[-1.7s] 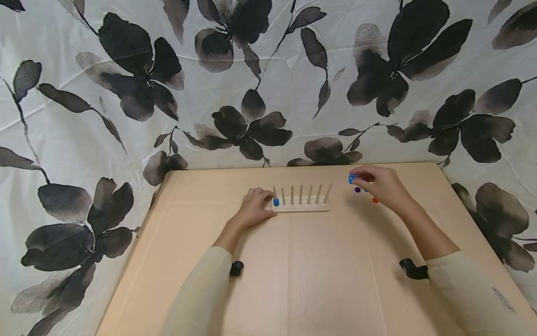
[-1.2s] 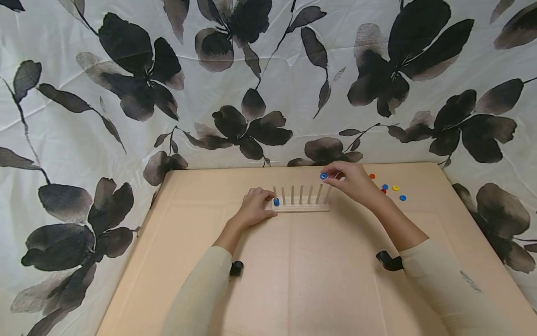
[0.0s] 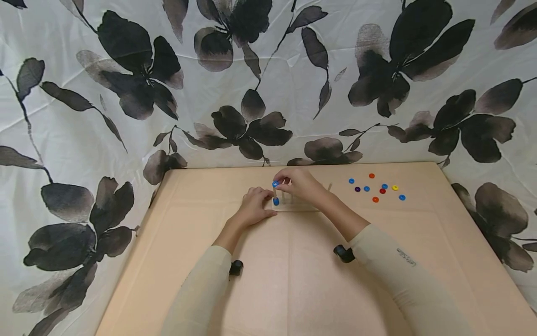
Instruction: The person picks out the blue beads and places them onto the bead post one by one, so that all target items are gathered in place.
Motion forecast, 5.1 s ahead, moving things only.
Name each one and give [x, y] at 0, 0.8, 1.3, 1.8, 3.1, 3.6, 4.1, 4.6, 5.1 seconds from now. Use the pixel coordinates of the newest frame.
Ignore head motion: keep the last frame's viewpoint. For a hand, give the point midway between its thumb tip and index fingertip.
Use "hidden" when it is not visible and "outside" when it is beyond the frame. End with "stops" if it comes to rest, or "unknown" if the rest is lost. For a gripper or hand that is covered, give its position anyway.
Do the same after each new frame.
blue bead: [275, 184] [273, 189] [273, 189] [276, 198] stops
right hand: [273, 185] [272, 190] [273, 189] [283, 182] [371, 193] [399, 194] [403, 197] stops

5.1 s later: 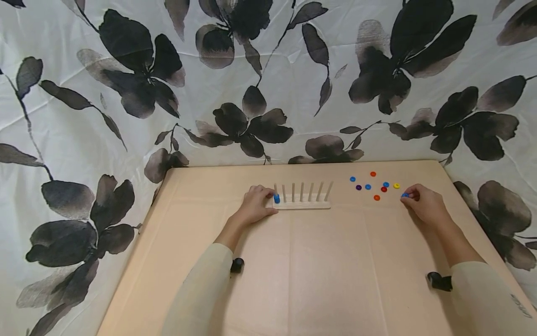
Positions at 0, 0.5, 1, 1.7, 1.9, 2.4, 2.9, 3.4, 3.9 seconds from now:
blue bead: [405, 195] [400, 189] [383, 182] [347, 173] [333, 172] [306, 175] [287, 178] [276, 182] [275, 184]
right hand: [406, 198] [399, 191] [383, 185] [346, 176] [333, 175] [304, 177] [285, 180] [273, 184] [273, 187]

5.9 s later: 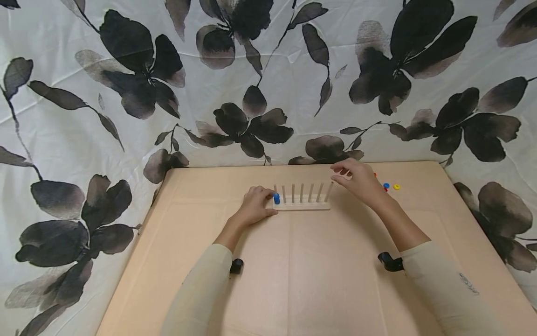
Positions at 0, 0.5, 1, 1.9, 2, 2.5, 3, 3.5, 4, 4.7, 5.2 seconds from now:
blue bead: [353, 180] [353, 180] [353, 180] [352, 182] [352, 182] [349, 180] [342, 173] [322, 168] [299, 172] [280, 181] [276, 184]
right hand: [331, 173] [352, 173] [350, 178] [351, 183] [350, 183] [348, 180] [339, 175] [320, 170] [298, 173] [279, 182] [274, 186]

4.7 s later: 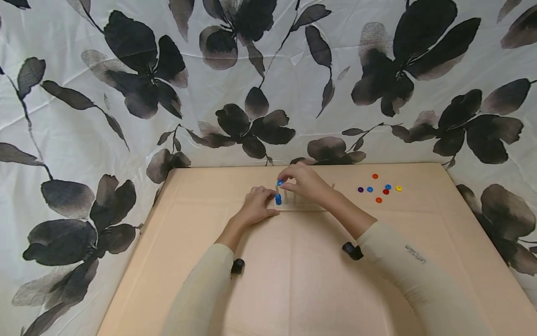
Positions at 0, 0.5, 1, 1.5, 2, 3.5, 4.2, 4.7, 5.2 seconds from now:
blue bead: [280, 183] [276, 186] [277, 188] [276, 188] [277, 197] stops
right hand: [278, 184] [273, 188] [274, 191] [274, 190] [276, 189] [341, 186] [374, 189] [371, 192] [370, 194]

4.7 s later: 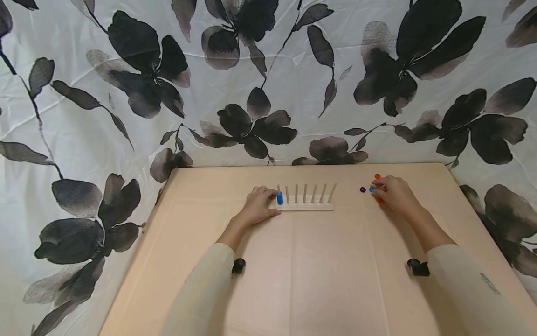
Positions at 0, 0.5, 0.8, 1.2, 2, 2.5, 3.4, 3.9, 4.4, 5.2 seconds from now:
blue bead: [372, 189] [372, 190] [372, 190] [374, 189] [370, 181] [349, 176] [301, 181] [285, 184] [277, 185] [277, 187]
right hand: [372, 189] [372, 191] [372, 192] [374, 191] [368, 183] [348, 177] [300, 183] [283, 186] [274, 187] [275, 189]

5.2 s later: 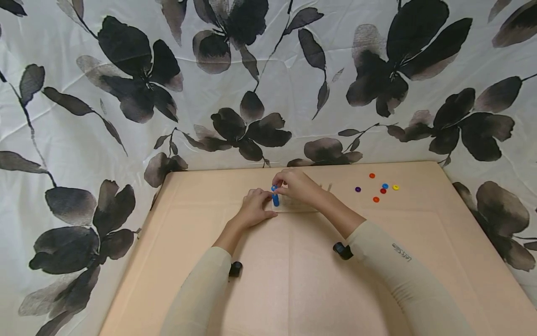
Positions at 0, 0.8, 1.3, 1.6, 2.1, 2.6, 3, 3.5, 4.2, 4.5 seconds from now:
right hand: [272, 190] [295, 180] [336, 181] [362, 179] [383, 176] [387, 184] [384, 187] [384, 189] [386, 183] [380, 180]

